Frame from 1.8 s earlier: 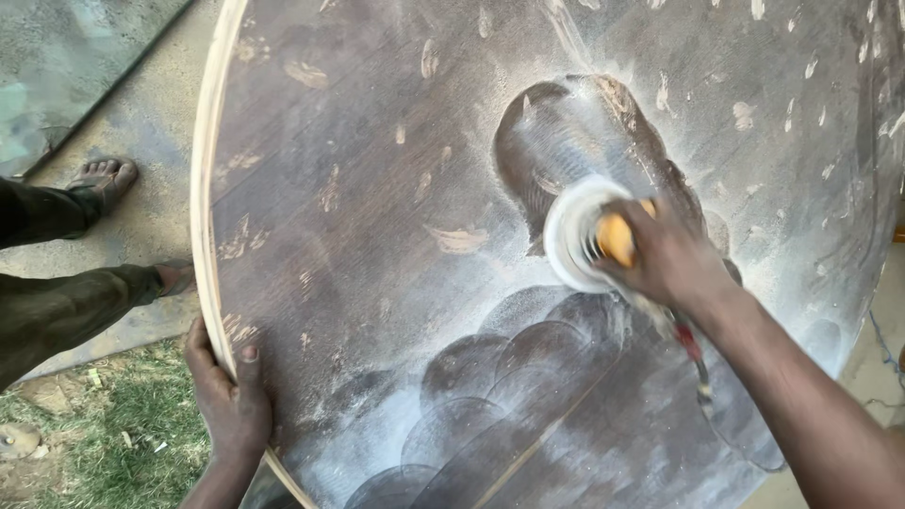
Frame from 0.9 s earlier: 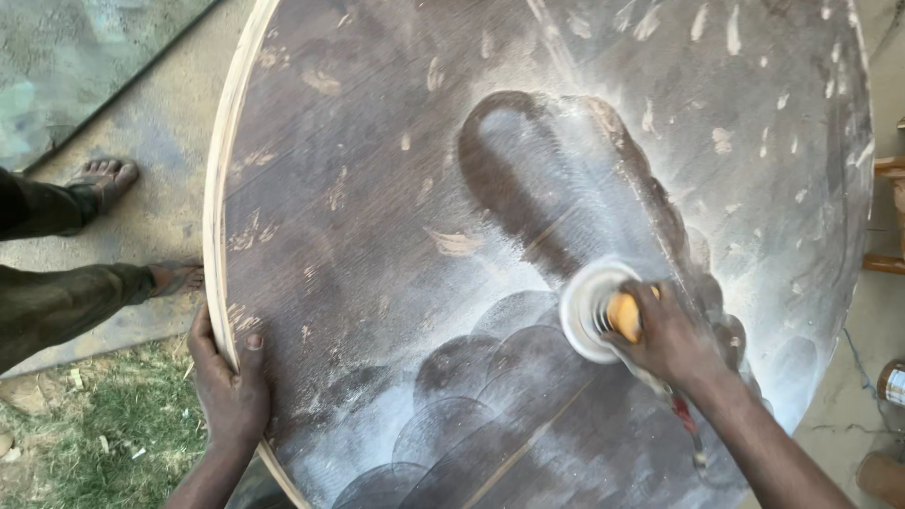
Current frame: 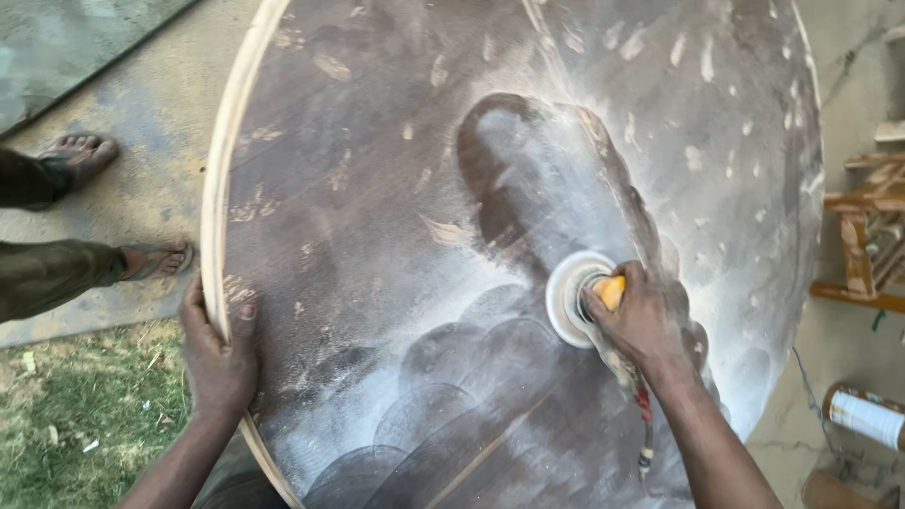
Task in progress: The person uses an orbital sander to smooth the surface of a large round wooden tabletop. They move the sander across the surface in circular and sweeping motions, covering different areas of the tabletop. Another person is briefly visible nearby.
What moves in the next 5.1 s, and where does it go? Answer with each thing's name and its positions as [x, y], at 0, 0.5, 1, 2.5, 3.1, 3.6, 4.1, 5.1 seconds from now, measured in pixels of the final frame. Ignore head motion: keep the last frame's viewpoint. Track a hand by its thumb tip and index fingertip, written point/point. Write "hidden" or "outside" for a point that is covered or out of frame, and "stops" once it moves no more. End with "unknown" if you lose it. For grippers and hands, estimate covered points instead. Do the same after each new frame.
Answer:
yellow orbital sander with white disc: [595, 297] [533, 180] [581, 357] [487, 176] [565, 348] [486, 193] [551, 370] [504, 299]
left hand: [240, 309]/[190, 285] [234, 307]/[184, 282] [236, 312]/[182, 286] [255, 298]/[193, 270] [248, 293]/[188, 263] [254, 295]/[207, 263] [256, 279]/[191, 253] [563, 328]/[541, 268]
right hand: [581, 295]/[610, 276] [526, 177]/[562, 148] [570, 363]/[601, 333] [484, 174]/[513, 127] [554, 346]/[586, 317] [475, 187]/[513, 143] [544, 370]/[572, 341] [506, 294]/[513, 258]

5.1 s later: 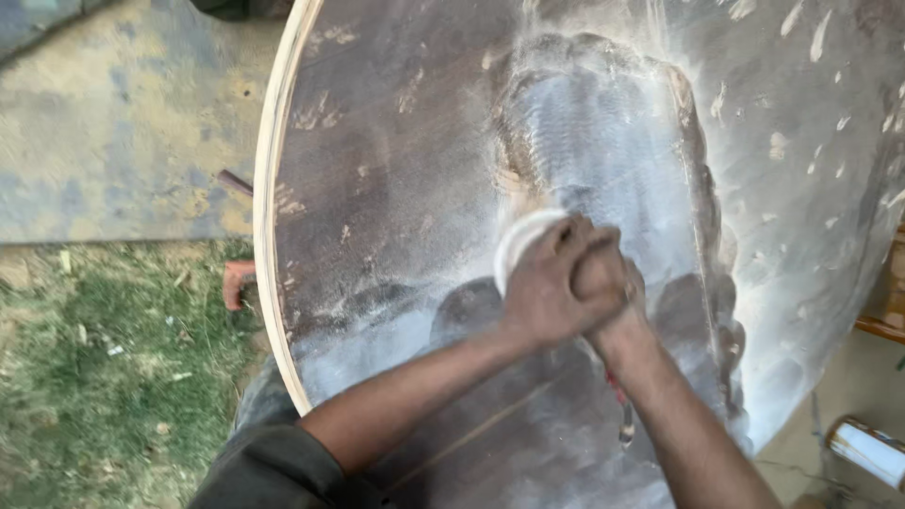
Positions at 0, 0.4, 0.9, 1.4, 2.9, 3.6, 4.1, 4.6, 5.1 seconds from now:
yellow orbital sander with white disc: [554, 263] [561, 282] [544, 220] [582, 330] [506, 125] [542, 325] [491, 137] [544, 371] [514, 137]
left hand: [620, 298]/[603, 235] [636, 314]/[626, 247] [627, 264]/[609, 209] [655, 381]/[646, 310] [594, 102]/[588, 75] [600, 347]/[600, 314] [560, 105]/[553, 91] [595, 398]/[591, 380] [597, 92]/[584, 95]
right hand: [555, 260]/[567, 224] [561, 274]/[572, 235] [560, 238]/[570, 200] [584, 337]/[595, 302] [505, 129]/[526, 99] [546, 339]/[569, 304] [474, 135]/[510, 74] [535, 388]/[571, 340] [486, 147]/[532, 74]

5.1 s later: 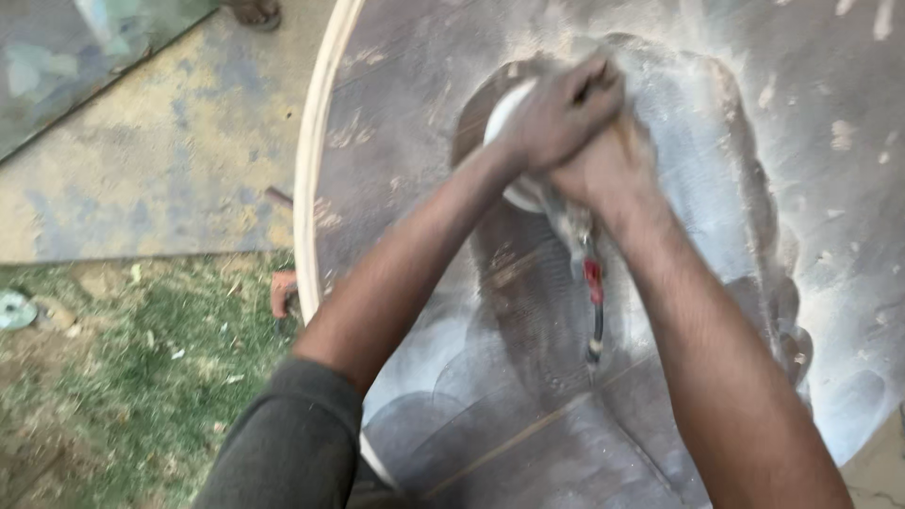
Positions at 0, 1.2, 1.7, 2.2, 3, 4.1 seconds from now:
yellow orbital sander with white disc: [546, 141] [509, 143] [567, 399] [492, 198] [544, 409] [511, 407]
left hand: [632, 89]/[619, 94] [577, 77]/[562, 86] [615, 417]/[617, 399] [554, 145]/[546, 146] [585, 428]/[588, 413] [552, 409]/[550, 396]
right hand: [517, 153]/[563, 76] [498, 154]/[528, 113] [565, 420]/[584, 370] [462, 219]/[506, 147] [540, 438]/[573, 385] [502, 435]/[533, 373]

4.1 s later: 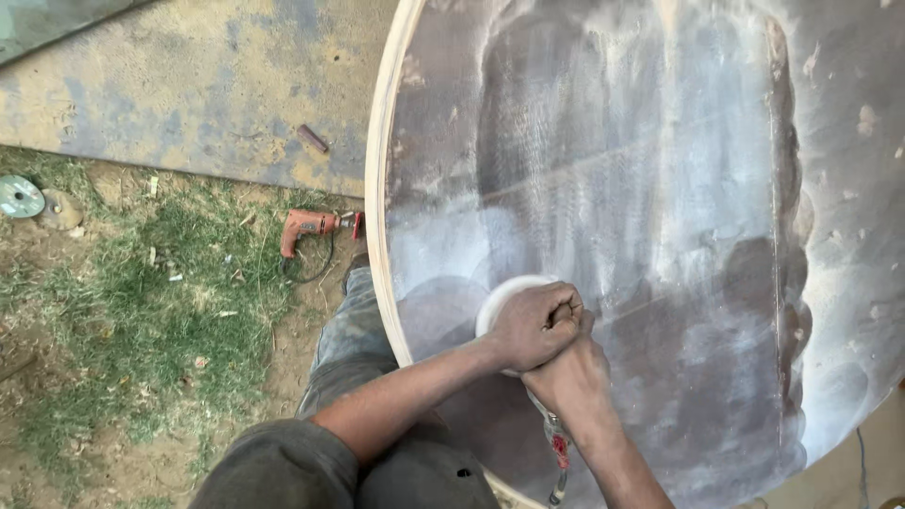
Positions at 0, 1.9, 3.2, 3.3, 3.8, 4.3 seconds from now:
yellow orbital sander with white disc: [530, 327] [494, 114] [503, 186] [480, 254] [467, 169] [464, 172]
left hand: [575, 323]/[572, 316] [555, 74]/[539, 77] [556, 172]/[545, 173] [521, 254]/[508, 252] [511, 155]/[502, 161] [511, 152]/[502, 154]
right hand: [516, 356]/[553, 304] [474, 139]/[499, 107] [481, 215]/[526, 170] [468, 299]/[511, 249] [443, 213]/[500, 152] [440, 206]/[489, 156]

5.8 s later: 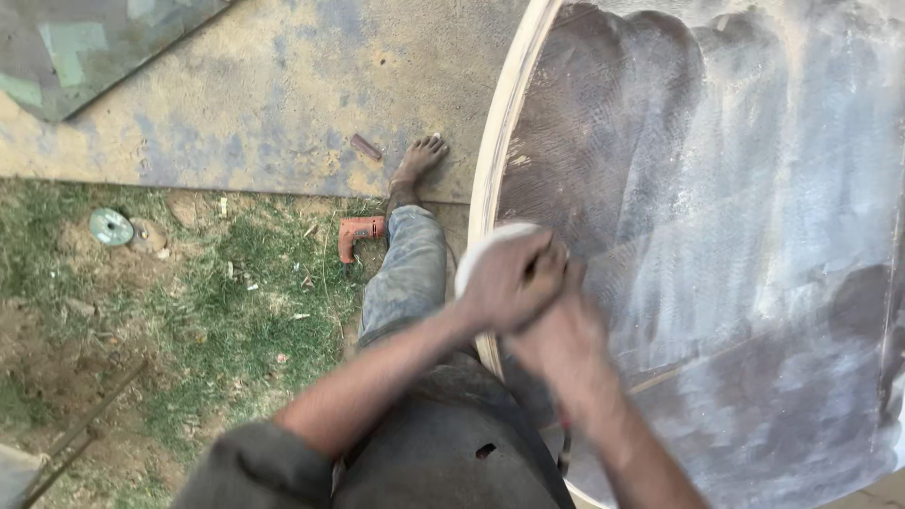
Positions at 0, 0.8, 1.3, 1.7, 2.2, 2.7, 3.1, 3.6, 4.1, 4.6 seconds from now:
yellow orbital sander with white disc: [513, 277] [510, 313] [558, 110] [564, 279] [597, 156] [553, 226] [612, 135] [627, 124] [616, 180] [724, 172]
left hand: [560, 269]/[546, 259] [542, 308]/[537, 302] [586, 72]/[568, 79] [576, 252]/[556, 255] [633, 138]/[631, 138] [583, 208]/[564, 210] [650, 105]/[633, 110] [677, 105]/[655, 112] [666, 173]/[654, 183] [800, 152]/[759, 158]
right hand: [500, 315]/[539, 256] [497, 346]/[531, 280] [517, 151]/[551, 103] [527, 289]/[572, 245] [561, 179]/[621, 130] [525, 249]/[574, 197] [570, 140]/[610, 104] [601, 144]/[653, 114] [558, 189]/[613, 180] [692, 159]/[712, 167]

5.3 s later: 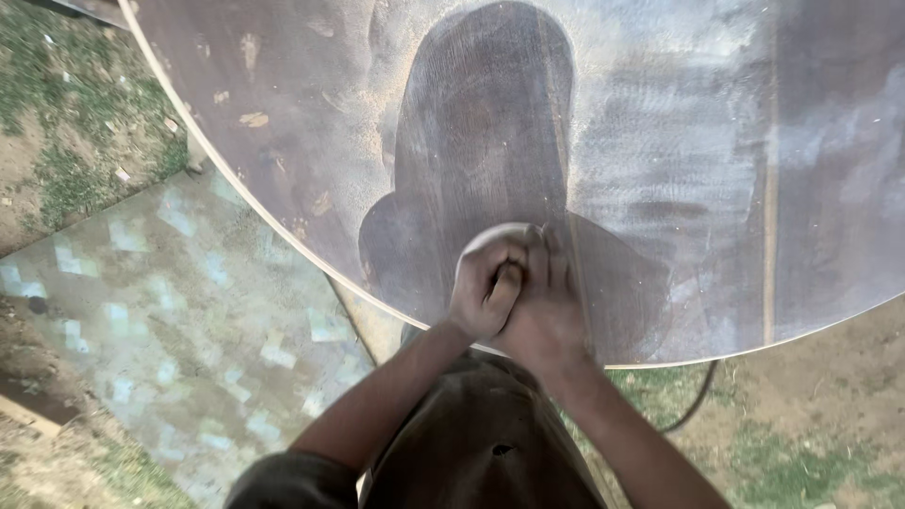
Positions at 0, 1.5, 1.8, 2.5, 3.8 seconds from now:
yellow orbital sander with white disc: [513, 279] [557, 147] [545, 109] [603, 252] [639, 134]
left hand: [512, 272]/[523, 270] [568, 113]/[567, 118] [570, 73]/[565, 82] [625, 252]/[620, 246] [679, 129]/[678, 124]
right hand: [496, 290]/[515, 253] [522, 123]/[550, 115] [515, 102]/[540, 79] [583, 245]/[616, 227] [622, 136]/[660, 117]

